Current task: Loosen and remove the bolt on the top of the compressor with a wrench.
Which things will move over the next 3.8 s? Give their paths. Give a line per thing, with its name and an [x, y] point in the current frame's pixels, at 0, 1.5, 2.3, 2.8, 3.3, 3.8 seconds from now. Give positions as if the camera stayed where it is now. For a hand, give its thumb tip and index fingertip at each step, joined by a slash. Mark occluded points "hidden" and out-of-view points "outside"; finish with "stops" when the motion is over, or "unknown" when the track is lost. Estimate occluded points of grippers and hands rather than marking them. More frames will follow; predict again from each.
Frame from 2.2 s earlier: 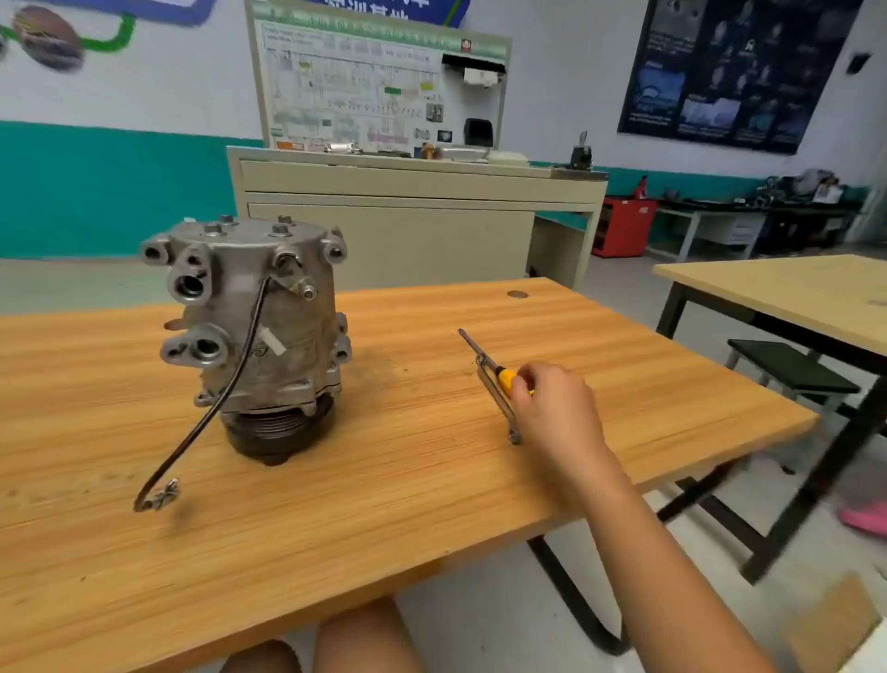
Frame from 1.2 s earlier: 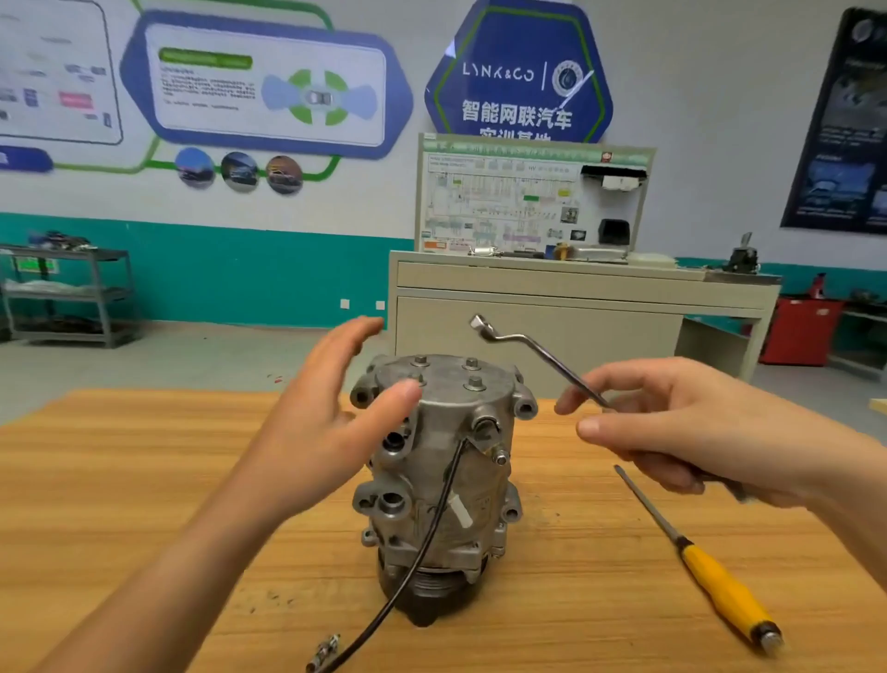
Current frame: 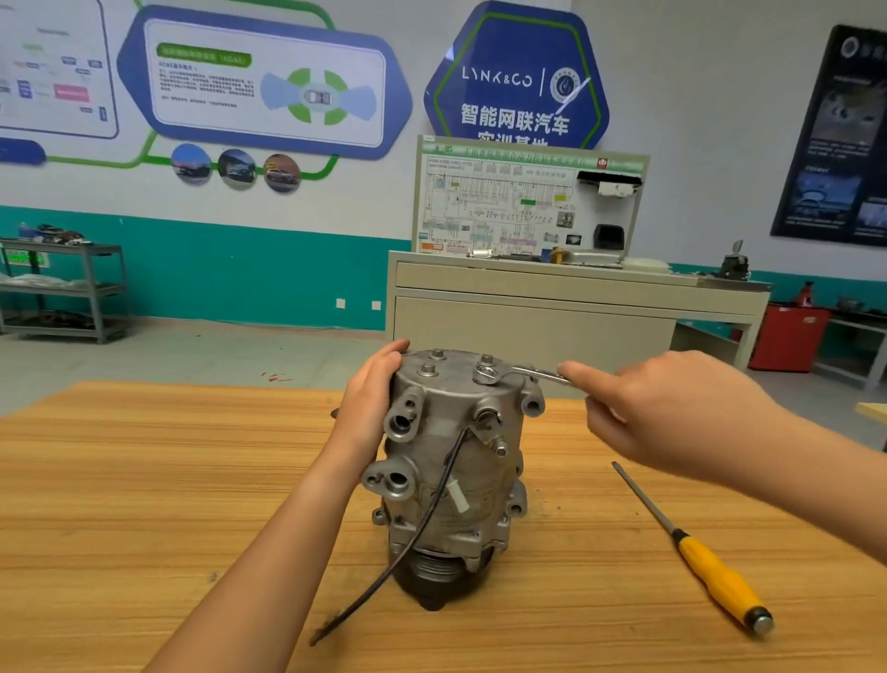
silver offset ring wrench: [568, 380] [561, 253] [579, 377] [577, 374] [570, 372] [553, 374]
left hand: [391, 348]/[412, 334] [565, 179]/[583, 175] [425, 348]/[436, 344] [622, 280]/[629, 304] [609, 272]/[598, 297] [438, 379]/[421, 348]
right hand: [572, 387]/[537, 350] [562, 252]/[558, 220] [596, 372]/[542, 328] [584, 386]/[548, 338] [587, 384]/[554, 353] [635, 393]/[534, 342]

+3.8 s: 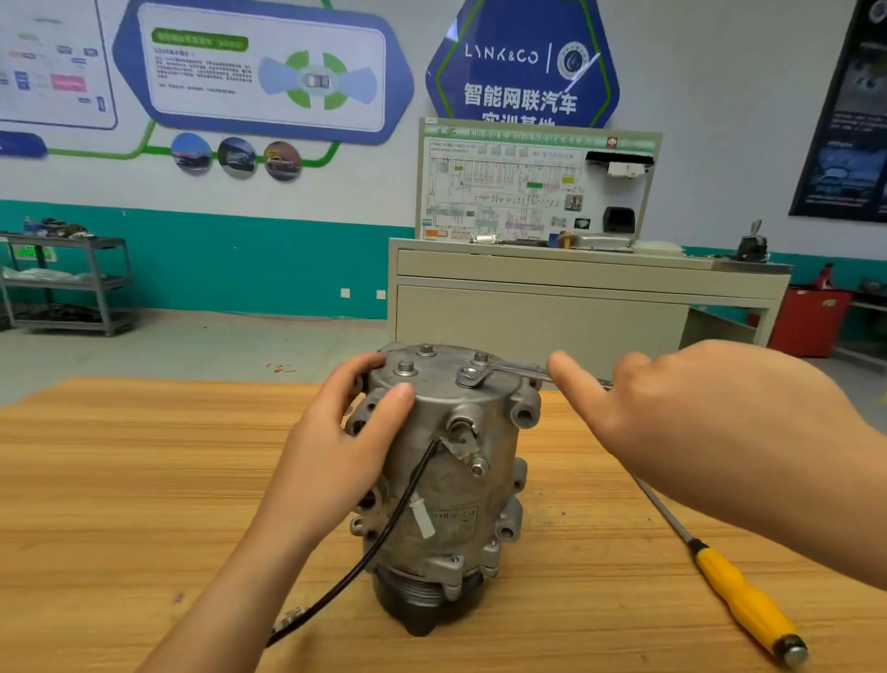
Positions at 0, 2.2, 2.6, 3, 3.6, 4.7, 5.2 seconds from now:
silver offset ring wrench: [552, 376] [430, 481] [570, 362] [437, 329] [544, 410] [479, 391] [464, 340]
gray metal compressor: [443, 482] [368, 514] [419, 489] [420, 471] [417, 486] [425, 473] [426, 471]
steel hex bolt: [470, 377] [449, 385] [461, 378] [470, 383] [415, 370] [413, 362] [469, 382]
left hand: [412, 384]/[398, 344] [217, 351]/[257, 312] [374, 418]/[359, 364] [382, 434]/[357, 369] [367, 460]/[336, 374] [383, 447]/[350, 364] [391, 453]/[354, 376]
right hand: [652, 399]/[529, 337] [300, 495]/[327, 460] [697, 330]/[684, 323] [367, 266]/[395, 272] [715, 386]/[768, 394] [500, 403]/[504, 496] [411, 270]/[442, 281]

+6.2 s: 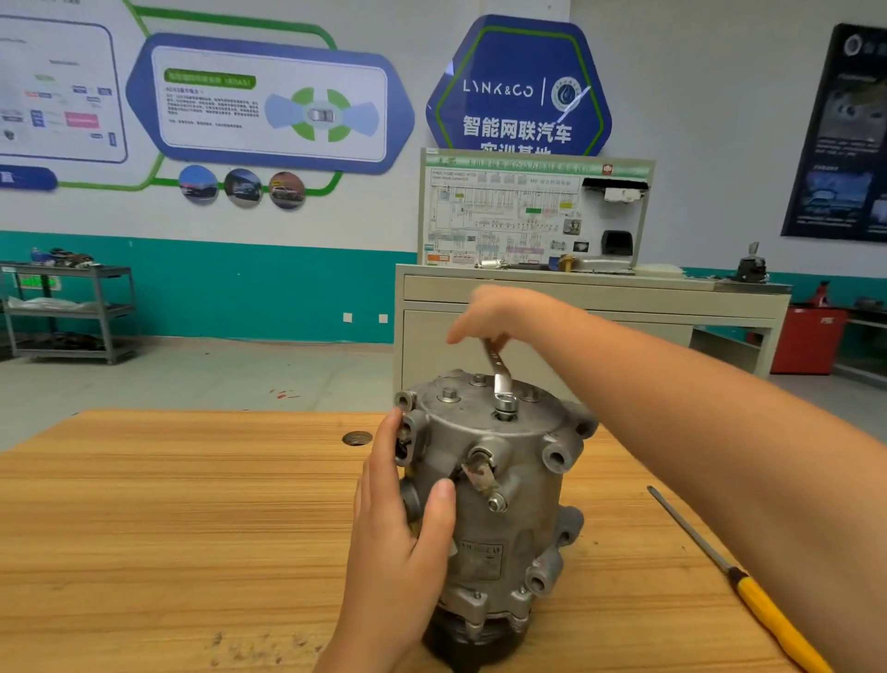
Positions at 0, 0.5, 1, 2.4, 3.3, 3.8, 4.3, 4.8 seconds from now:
silver offset ring wrench: [495, 362] [570, 435] [491, 359] [309, 453] [515, 443] [635, 437] [503, 356] [269, 441]
gray metal compressor: [485, 513] [480, 519] [487, 509] [543, 449] [481, 517] [483, 519] [484, 514] [520, 497]
left hand: [456, 492]/[413, 407] [464, 462]/[425, 382] [449, 492]/[412, 411] [407, 428]/[399, 350] [456, 485]/[419, 401] [456, 491]/[417, 407] [455, 497]/[417, 409] [431, 448]/[416, 383]
right hand: [446, 330]/[466, 327] [512, 473]/[570, 510] [453, 325]/[475, 334] [285, 442]/[311, 428] [359, 316]/[362, 323] [800, 424]/[737, 411] [482, 318]/[504, 331] [257, 431]/[264, 425]

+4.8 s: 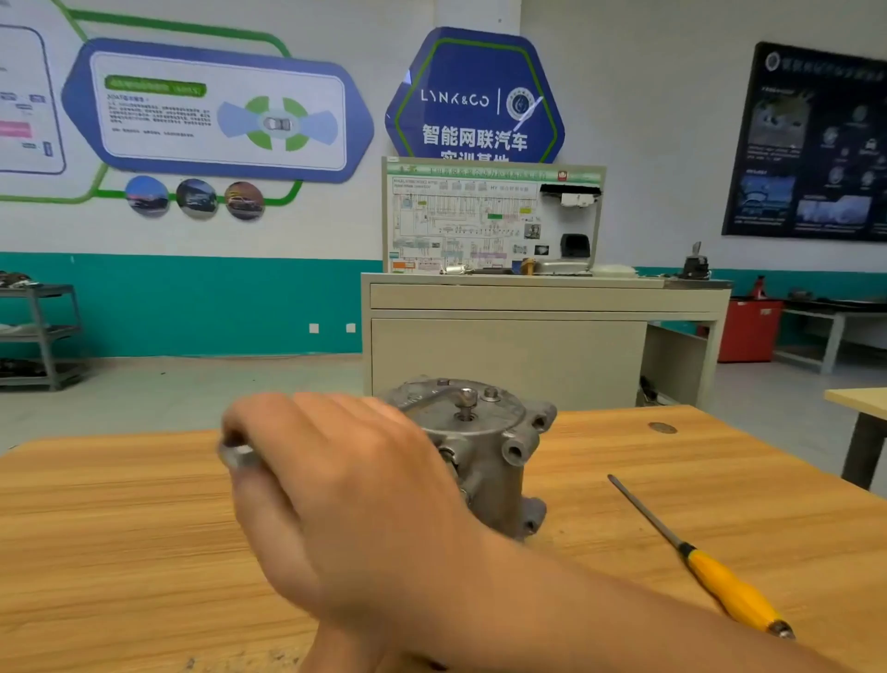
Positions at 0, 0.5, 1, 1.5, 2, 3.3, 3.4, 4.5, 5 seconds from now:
silver offset ring wrench: [238, 452] [566, 376] [462, 359] [538, 303] [644, 387] [527, 392] [530, 391] [537, 372] [507, 373]
gray metal compressor: [485, 493] [456, 512] [454, 513] [454, 513] [454, 513] [460, 518] [459, 519] [453, 496] [450, 511]
steel hex bolt: [467, 402] [467, 402] [465, 402] [354, 475] [254, 542] [188, 566] stops
left hand: [398, 452]/[381, 391] [414, 490]/[373, 419] [414, 453]/[391, 389] [482, 383]/[486, 369] [272, 538]/[269, 535] [396, 384]/[403, 360] [393, 388]/[395, 357] [378, 388]/[411, 373] [382, 386]/[412, 371]
right hand: [226, 444]/[233, 439] [623, 346]/[612, 350] [453, 341]/[457, 344] [541, 308]/[524, 289] [622, 378]/[604, 383] [577, 409]/[537, 396] [582, 391]/[546, 387] [544, 371]/[523, 367] [485, 349]/[535, 286]

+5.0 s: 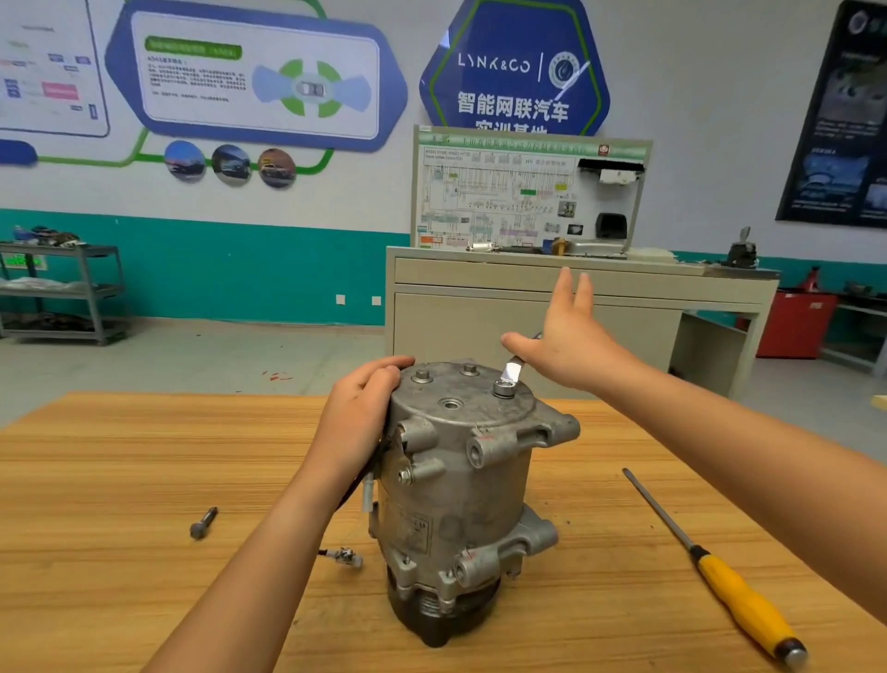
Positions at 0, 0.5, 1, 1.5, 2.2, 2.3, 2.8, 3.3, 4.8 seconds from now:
silver offset ring wrench: [521, 359] [329, 325] [624, 421] [498, 346] [610, 412] [628, 389] [377, 304] [616, 407] [530, 341]
left hand: [390, 365]/[421, 352] [364, 417]/[379, 384] [379, 385]/[389, 375] [378, 385]/[388, 372] [379, 388]/[386, 373] [376, 387]/[384, 371] [374, 388]/[384, 373] [378, 392]/[384, 372] [378, 395]/[381, 370]
right hand: [500, 333]/[558, 269] [304, 352]/[351, 368] [797, 405]/[675, 413] [462, 326]/[485, 333] [832, 355]/[670, 424] [757, 330]/[674, 349] [364, 333]/[382, 335] [734, 364]/[660, 404] [528, 319]/[533, 329]

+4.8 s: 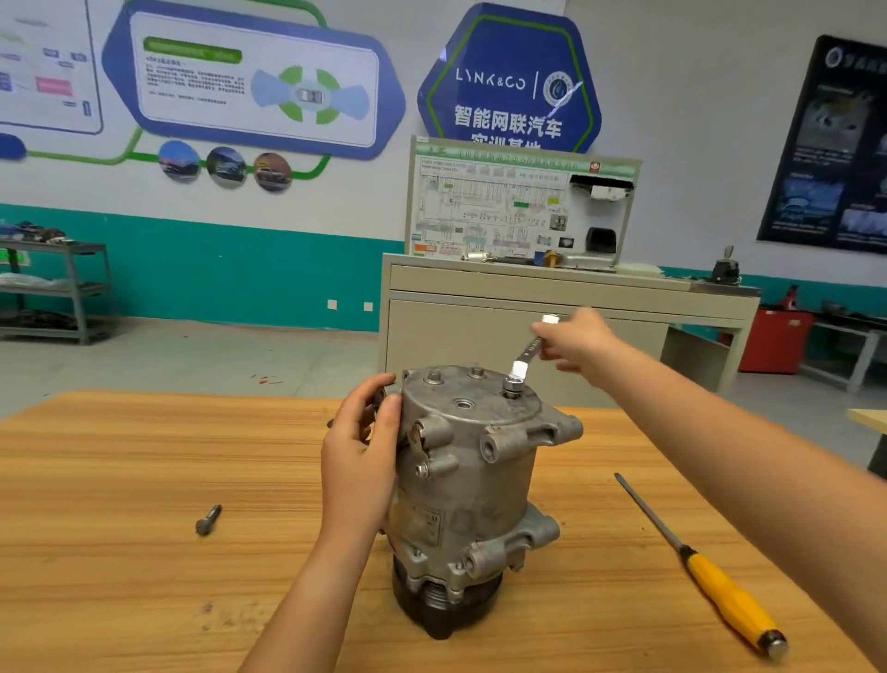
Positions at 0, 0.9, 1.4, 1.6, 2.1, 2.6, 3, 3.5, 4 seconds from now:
silver offset ring wrench: [532, 348] [619, 386] [394, 304] [316, 358] [609, 376] [492, 363] [501, 426] [543, 351] [344, 374]
gray metal compressor: [459, 495] [459, 494] [462, 492] [465, 516] [462, 493] [461, 493] [448, 493] [463, 492] [478, 504]
left hand: [392, 395]/[397, 371] [391, 397]/[399, 373] [389, 399]/[398, 374] [327, 382]/[369, 384] [390, 398]/[397, 373] [389, 397]/[398, 370] [397, 401]/[402, 378] [390, 396]/[400, 370] [408, 357]/[456, 387]
right hand: [531, 327]/[535, 336] [679, 360]/[660, 372] [382, 322]/[398, 329] [277, 412]/[301, 339] [727, 350]/[686, 351] [385, 321]/[408, 329] [445, 470]/[439, 425] [525, 326]/[543, 330] [290, 385]/[355, 412]

